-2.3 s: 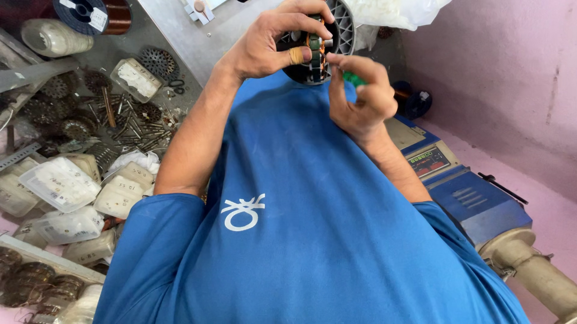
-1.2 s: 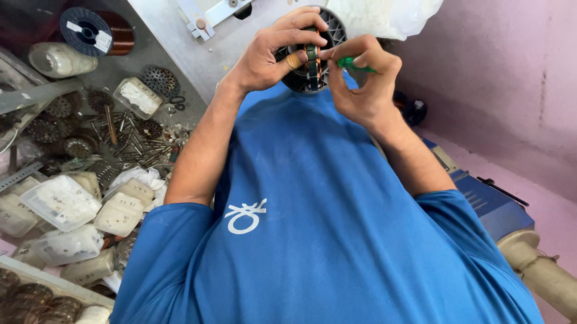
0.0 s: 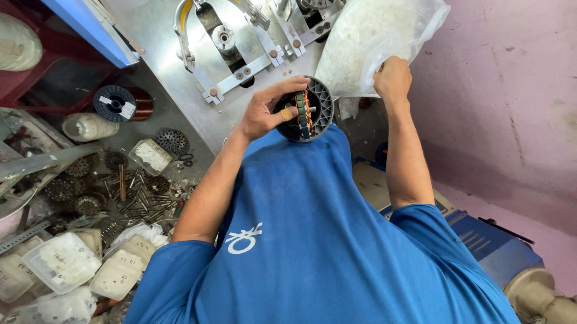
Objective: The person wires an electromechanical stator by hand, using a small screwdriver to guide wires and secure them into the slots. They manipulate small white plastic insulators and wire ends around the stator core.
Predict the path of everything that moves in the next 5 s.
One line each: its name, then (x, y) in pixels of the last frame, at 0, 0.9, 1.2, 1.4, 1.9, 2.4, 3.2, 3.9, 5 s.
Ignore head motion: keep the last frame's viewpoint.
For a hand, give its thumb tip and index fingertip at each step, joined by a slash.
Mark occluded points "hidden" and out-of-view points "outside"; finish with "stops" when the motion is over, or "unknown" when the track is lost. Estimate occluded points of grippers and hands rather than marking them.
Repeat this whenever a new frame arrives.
copper-wound stator: (303, 111) (307, 113) (311, 107) (305, 95) (305, 104) (305, 104) (305, 109) (304, 112) (305, 116)
green-handled screwdriver: hidden (409, 86) (418, 91) (369, 126) (348, 133) (347, 140) (338, 132) (331, 130) hidden
small white plastic insulator: hidden hidden hidden (333, 111) (316, 125) (311, 131) (314, 115) (310, 113) (315, 120)
left hand: (298, 113)/(305, 87) (303, 108)/(311, 93) (314, 115)/(319, 100) (323, 123)/(325, 104) (311, 125)/(308, 122) (307, 131)/(307, 125) (298, 119)/(309, 92) (301, 114)/(309, 103) (305, 129)/(311, 107)
right hand: (380, 71)/(382, 70) (393, 71)/(402, 68) (386, 81)/(398, 81) (341, 116)/(345, 111) (323, 125)/(325, 121) (315, 132)/(317, 127) (317, 116)/(320, 114) (312, 119)/(314, 116) (316, 121)/(318, 114)

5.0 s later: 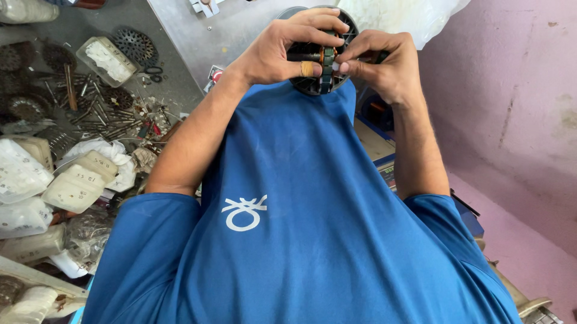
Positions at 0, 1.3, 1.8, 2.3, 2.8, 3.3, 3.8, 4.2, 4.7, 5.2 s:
copper-wound stator: (327, 59) (325, 53) (321, 47) (326, 49) (323, 52) (325, 48) (327, 51) (329, 52) (328, 57) (324, 57)
green-handled screwdriver: hidden (364, 84) (392, 72) (359, 96) (355, 95) (388, 63) (382, 47) (372, 40) (355, 74) hidden
left hand: (322, 75)/(337, 47) (325, 92)/(341, 3) (327, 88)/(344, 5) (312, 62)/(340, 35) (313, 61)/(333, 46) (314, 51)/(338, 35) (324, 55)/(338, 40) (325, 57)/(339, 43) (326, 60)/(337, 45) (321, 59)/(336, 44)
right hand: (337, 67)/(342, 58) (369, 54)/(373, 38) (373, 70)/(428, 58) (344, 83)/(379, 104) (344, 79)/(366, 96) (364, 57)/(413, 57) (368, 43)/(416, 36) (362, 42)/(400, 28) (343, 65)/(366, 64) (446, 83)/(487, 76)

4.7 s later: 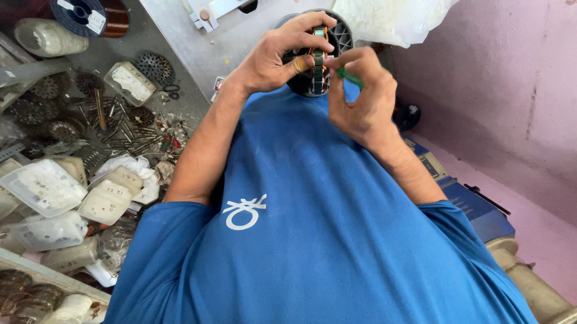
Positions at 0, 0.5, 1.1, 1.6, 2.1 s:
copper-wound stator: (318, 59) (316, 59) (308, 64) (308, 66) (313, 59)
left hand: (318, 63)/(328, 47) (313, 62)/(326, 46) (306, 68)/(318, 51) (305, 71)/(317, 52) (310, 62)/(324, 46)
right hand: (332, 66)/(352, 63) (435, 75)/(479, 65) (477, 86)/(494, 84) (499, 80)/(499, 84) outside

